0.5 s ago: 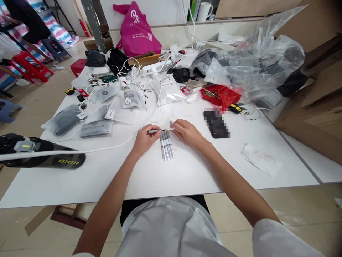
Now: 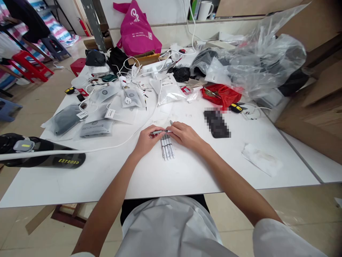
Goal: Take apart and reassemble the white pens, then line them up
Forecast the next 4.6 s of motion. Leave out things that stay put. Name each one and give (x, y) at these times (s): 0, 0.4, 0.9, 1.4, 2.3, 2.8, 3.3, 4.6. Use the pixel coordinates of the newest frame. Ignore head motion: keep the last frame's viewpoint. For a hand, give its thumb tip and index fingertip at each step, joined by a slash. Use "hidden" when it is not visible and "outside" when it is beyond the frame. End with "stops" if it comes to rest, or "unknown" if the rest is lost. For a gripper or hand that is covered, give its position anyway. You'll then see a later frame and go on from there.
white pen with grey grip: (162, 131) (163, 133) (163, 133) (163, 131) (163, 130) (162, 129) (167, 126) (207, 119)
left hand: (165, 133)/(165, 131) (167, 135)/(164, 132) (167, 134)/(164, 132) (165, 133)/(164, 131) (164, 131)/(161, 129) (163, 131)/(161, 129) (159, 127)/(159, 125) (164, 134)/(163, 131)
right hand: (169, 134)/(167, 132) (168, 135)/(168, 132) (168, 135)/(168, 133) (168, 134)/(167, 131) (170, 132)/(169, 130) (172, 130)/(171, 131) (176, 122)/(178, 127) (220, 103)/(218, 113)

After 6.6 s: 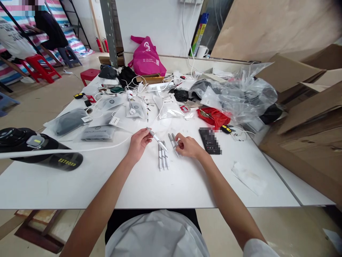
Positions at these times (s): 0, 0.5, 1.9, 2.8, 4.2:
left hand: (150, 130)/(151, 130) (153, 132)/(153, 132) (159, 137)/(155, 131) (158, 134)/(154, 143) (155, 131)/(152, 137)
right hand: (179, 148)/(176, 142) (177, 147)/(174, 143) (170, 143)/(171, 146) (169, 144)/(166, 141) (173, 141)/(169, 140)

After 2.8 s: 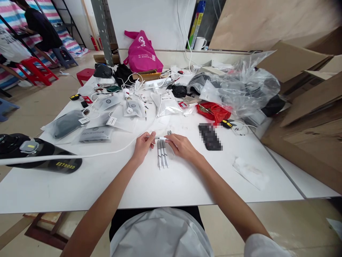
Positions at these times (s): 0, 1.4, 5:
white pen with grey grip: (161, 138) (160, 135) (178, 126)
right hand: (168, 142)/(164, 139) (172, 139)/(168, 138) (181, 127)/(174, 131)

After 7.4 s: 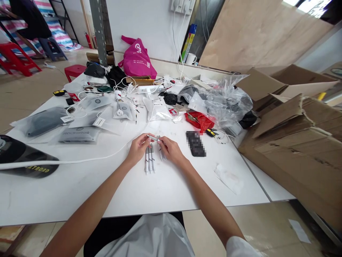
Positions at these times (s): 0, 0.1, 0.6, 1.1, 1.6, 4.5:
white pen with grey grip: (155, 139) (155, 139) (156, 140) (155, 139) (154, 138) (187, 134)
right hand: (159, 143)/(158, 143) (158, 143)/(158, 141) (158, 143)/(158, 141) (158, 143)/(157, 141) (158, 143)/(157, 143) (198, 125)/(192, 133)

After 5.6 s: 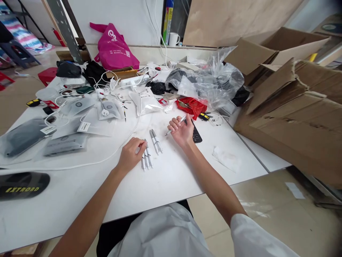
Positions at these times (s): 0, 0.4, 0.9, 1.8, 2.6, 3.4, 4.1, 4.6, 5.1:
white pen with grey grip: (176, 126) (177, 124) (177, 126) (174, 122) (162, 145) hidden hidden hidden hidden
white pen with grey grip: (143, 161) (143, 161) (143, 161) (140, 157) (127, 159) (132, 139) (139, 139) stops
left hand: (145, 144)/(145, 147) (145, 145)/(146, 148) (145, 145)/(145, 148) (141, 145)/(140, 141) (135, 144)/(134, 139) (128, 135)/(126, 135) (141, 140)/(137, 133) (142, 141)/(140, 133) (139, 136)/(138, 139)
right hand: (187, 113)/(183, 121) (189, 113)/(184, 122) (188, 111)/(182, 120) (187, 110)/(181, 119) (160, 148)/(158, 141) (146, 144)/(147, 132) (145, 143)/(146, 145) (147, 143)/(148, 143) (146, 142)/(147, 141)

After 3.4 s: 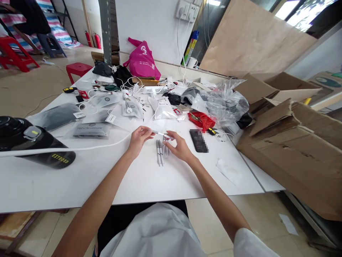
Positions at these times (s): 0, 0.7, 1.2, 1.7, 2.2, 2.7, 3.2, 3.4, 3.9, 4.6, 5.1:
left hand: (153, 131)/(149, 131) (162, 138)/(157, 133) (162, 139)/(160, 133) (161, 135)/(158, 137) (160, 134)/(157, 137) (160, 135)/(157, 136) (154, 130)/(151, 132) (156, 130)/(152, 133) (153, 129)/(149, 132) (157, 132)/(153, 133) (161, 140)/(161, 139)
right hand: (165, 143)/(166, 133) (162, 142)/(161, 144) (164, 142)/(163, 143) (163, 141)/(162, 141) (162, 141)/(163, 140) (162, 141)/(164, 141) (166, 139)/(162, 136) (166, 140)/(162, 137) (166, 139)/(164, 137) (167, 139)/(164, 138) (165, 142)/(162, 142)

